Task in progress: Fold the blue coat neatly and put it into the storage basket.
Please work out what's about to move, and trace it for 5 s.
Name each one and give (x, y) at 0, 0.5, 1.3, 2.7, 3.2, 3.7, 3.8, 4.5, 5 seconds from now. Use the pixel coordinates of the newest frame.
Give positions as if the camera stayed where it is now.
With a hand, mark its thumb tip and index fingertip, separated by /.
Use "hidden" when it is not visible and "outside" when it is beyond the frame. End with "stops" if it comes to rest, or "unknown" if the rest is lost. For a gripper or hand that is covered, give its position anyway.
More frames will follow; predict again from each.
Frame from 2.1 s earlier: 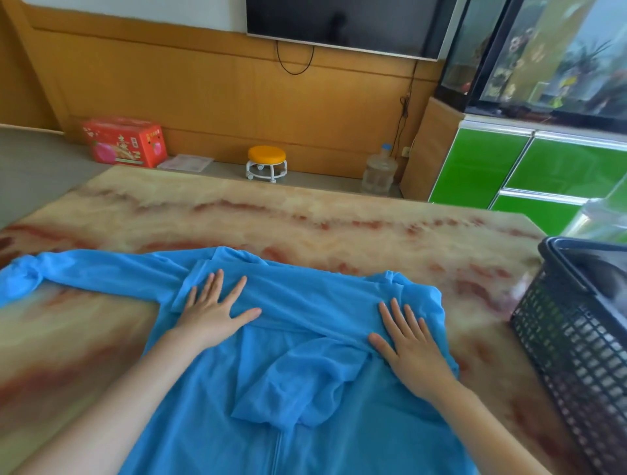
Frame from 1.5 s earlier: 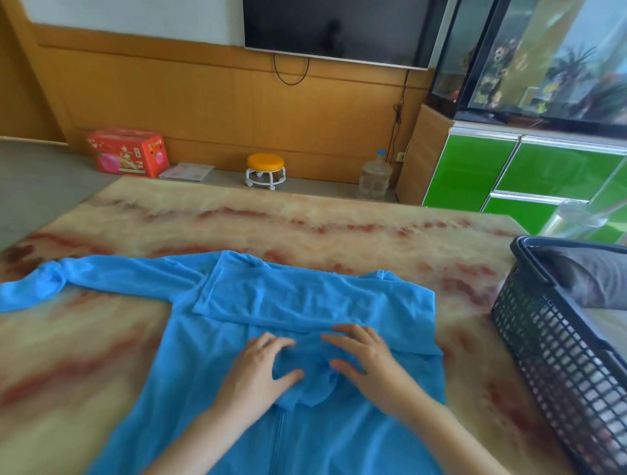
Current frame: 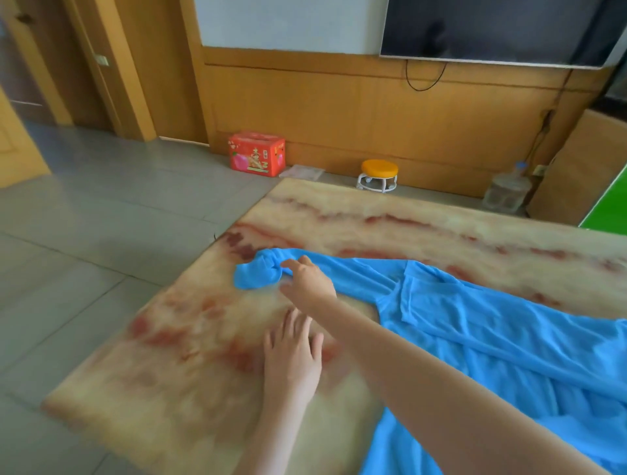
blue coat: (500, 372) (486, 362) (480, 391) (462, 379) (488, 391) (489, 393) (487, 395) (483, 396) (482, 399)
left hand: (317, 340)/(311, 332) (311, 342)/(305, 334) (313, 328)/(303, 309) (368, 306)/(385, 302) (413, 308)/(409, 295) (403, 306)/(405, 299) (404, 308)/(409, 303) (413, 316)/(419, 311) (417, 308)/(419, 310)
right hand: (283, 282)/(282, 261) (261, 268)/(262, 262) (594, 307)/(596, 312) (403, 236)/(402, 250) (432, 302)/(441, 291) (446, 295)/(462, 282) (448, 314)/(461, 286) (536, 317)/(538, 323) (559, 337)/(570, 326)

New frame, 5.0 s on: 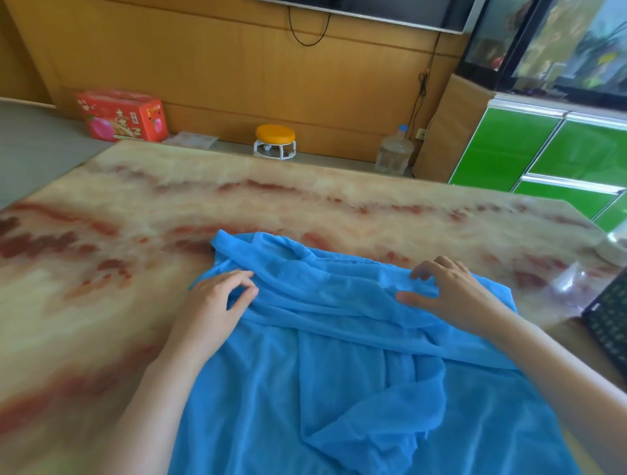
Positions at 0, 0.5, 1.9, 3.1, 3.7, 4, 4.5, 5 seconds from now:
blue coat: (358, 362) (358, 366) (358, 367) (328, 358) (343, 346) (404, 377) (420, 374) (411, 365)
left hand: (253, 290)/(256, 292) (268, 303)/(257, 290) (244, 287)/(247, 266) (215, 280)/(210, 288) (251, 283)/(235, 285) (377, 316)/(371, 298) (384, 320)/(381, 300) (390, 351)/(373, 325)
right hand: (397, 297)/(410, 283) (448, 293)/(449, 303) (388, 286)/(391, 281) (208, 233)/(231, 238) (292, 236)/(286, 238) (372, 247)/(366, 252) (390, 254)/(401, 242) (358, 243)/(369, 247)

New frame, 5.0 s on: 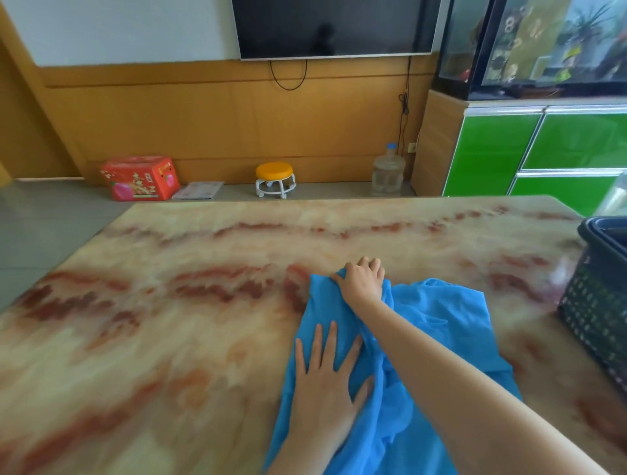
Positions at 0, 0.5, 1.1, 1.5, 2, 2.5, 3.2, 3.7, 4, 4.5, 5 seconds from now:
blue coat: (392, 377) (387, 436) outside outside outside outside outside outside outside outside (426, 455)
left hand: (363, 366)/(352, 343) (290, 345)/(302, 322) outside outside outside outside outside outside/(351, 430) (379, 413)/(376, 383) (495, 336)/(467, 328) (464, 330)/(455, 316)
right hand: (335, 268)/(349, 270) (352, 356)/(337, 337) outside outside outside outside outside (407, 413)/(398, 400) (473, 387)/(476, 371) (498, 461)/(514, 452) (492, 443)/(517, 452)

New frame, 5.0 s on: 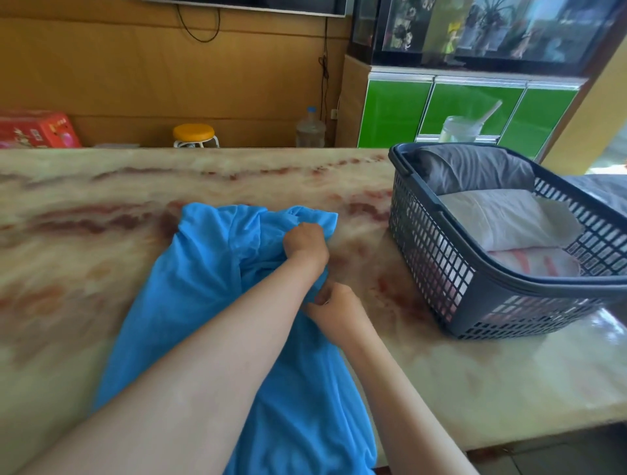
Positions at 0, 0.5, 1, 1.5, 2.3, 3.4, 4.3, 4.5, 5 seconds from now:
blue coat: (265, 328) (193, 355) (195, 339) (206, 328) (172, 375) (119, 424) (158, 318) (166, 314) (162, 309)
left hand: (311, 239)/(308, 231) (209, 224)/(211, 221) (224, 234)/(214, 203) (193, 196)/(183, 202) (89, 452)/(73, 401) outside (145, 431)/(165, 354) (122, 412)/(157, 351) (79, 389)/(132, 352)
right hand: (303, 305)/(316, 306) (165, 329)/(177, 293) (196, 288)/(190, 275) (200, 298)/(207, 270) (206, 439)/(246, 381) outside (156, 412)/(184, 347) (177, 432)/(194, 345) (242, 357)/(231, 357)

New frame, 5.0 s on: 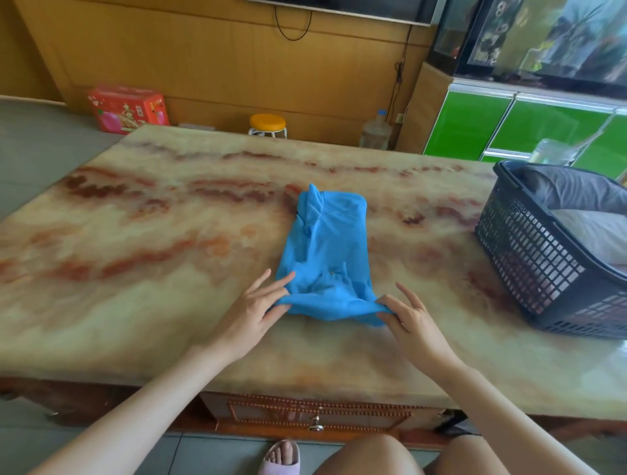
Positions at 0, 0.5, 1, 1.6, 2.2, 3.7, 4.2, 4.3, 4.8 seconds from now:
blue coat: (328, 262) (327, 275) (326, 271) (329, 277) (329, 288) (324, 300) (350, 277) (375, 266) outside
left hand: (294, 302)/(299, 290) (285, 277)/(265, 297) (294, 293)/(306, 289) (293, 283)/(289, 285) (297, 296)/(304, 275) (298, 296)/(302, 282) (329, 285)/(323, 252) (352, 275)/(344, 239) outside/(614, 200)
right hand: (379, 307)/(369, 306) (363, 288)/(371, 306) (346, 331)/(338, 302) (362, 299)/(357, 300) (366, 303)/(351, 292) (351, 303)/(345, 279) (382, 295)/(370, 258) (407, 285)/(395, 245) outside

